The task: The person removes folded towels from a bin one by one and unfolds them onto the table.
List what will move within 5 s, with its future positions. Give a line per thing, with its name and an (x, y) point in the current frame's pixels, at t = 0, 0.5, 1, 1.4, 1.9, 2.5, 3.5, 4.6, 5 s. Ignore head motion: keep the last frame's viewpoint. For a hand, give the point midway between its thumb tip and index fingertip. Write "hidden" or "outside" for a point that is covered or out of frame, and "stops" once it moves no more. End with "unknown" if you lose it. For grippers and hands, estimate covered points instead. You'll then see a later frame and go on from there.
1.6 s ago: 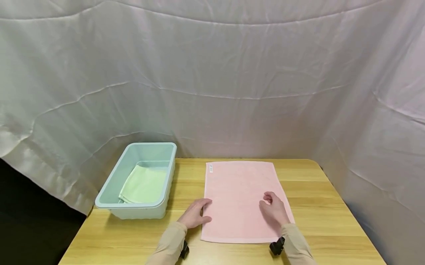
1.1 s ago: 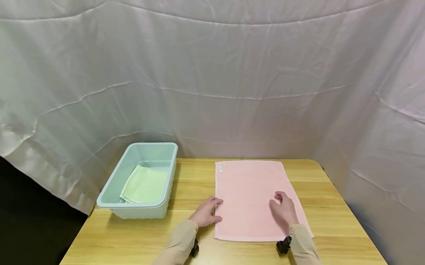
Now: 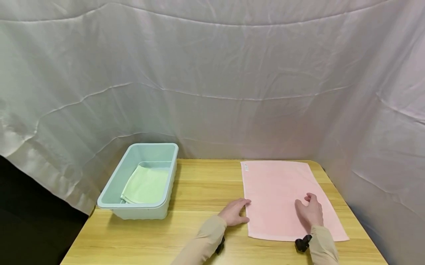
pink towel: (286, 197) (295, 197) (298, 196) stops
left hand: (251, 210) (260, 207) (264, 208) (264, 208) (261, 204) (257, 198) (226, 184) (140, 168) (123, 174)
right hand: (304, 197) (312, 196) (316, 195) (317, 195) (314, 193) (307, 190) (289, 183) (273, 179) (271, 180)

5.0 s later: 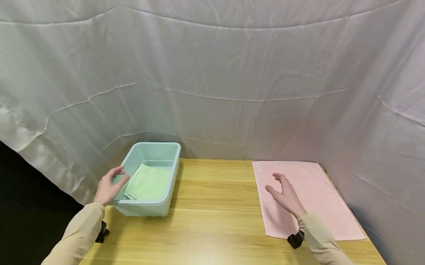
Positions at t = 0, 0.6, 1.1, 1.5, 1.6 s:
light blue plastic bin: (145, 179) (149, 179) (157, 180) (173, 183) (176, 184)
light green towel: (149, 183) (153, 183) (161, 184) (176, 188) (179, 190)
left hand: (127, 171) (122, 178) (132, 181) (147, 184) (151, 186)
right hand: (271, 180) (270, 181) (268, 182) (260, 179) (257, 179)

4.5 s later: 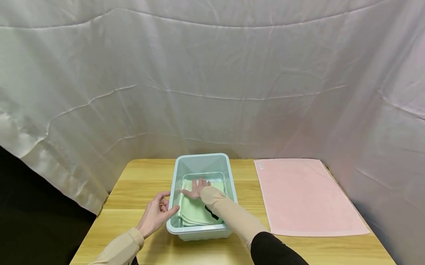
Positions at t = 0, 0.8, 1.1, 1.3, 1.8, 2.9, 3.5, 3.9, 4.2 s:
light blue plastic bin: (203, 196) (203, 196) (203, 196) (203, 196) (203, 196) (202, 195) (197, 196) (186, 194) (175, 194)
light green towel: (201, 204) (200, 205) (201, 205) (201, 205) (201, 204) (201, 198) (198, 188) (191, 179) (190, 171)
left hand: (176, 200) (176, 200) (176, 200) (176, 200) (176, 200) (176, 199) (170, 197) (159, 194) (148, 192)
right hand: (190, 185) (192, 187) (192, 186) (191, 186) (189, 186) (188, 184) (185, 178) (182, 162) (183, 156)

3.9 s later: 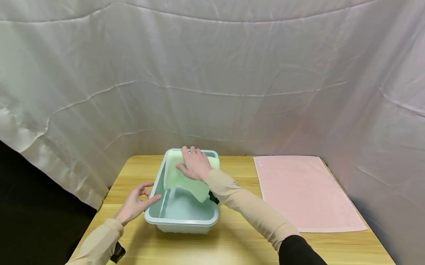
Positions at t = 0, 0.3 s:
light blue plastic bin: (185, 191) (175, 190)
left hand: (158, 190) (148, 188)

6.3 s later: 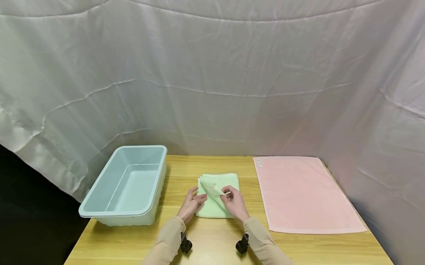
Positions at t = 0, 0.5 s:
light green towel: (218, 195) (209, 195)
left hand: (201, 193) (187, 189)
right hand: (222, 195) (235, 189)

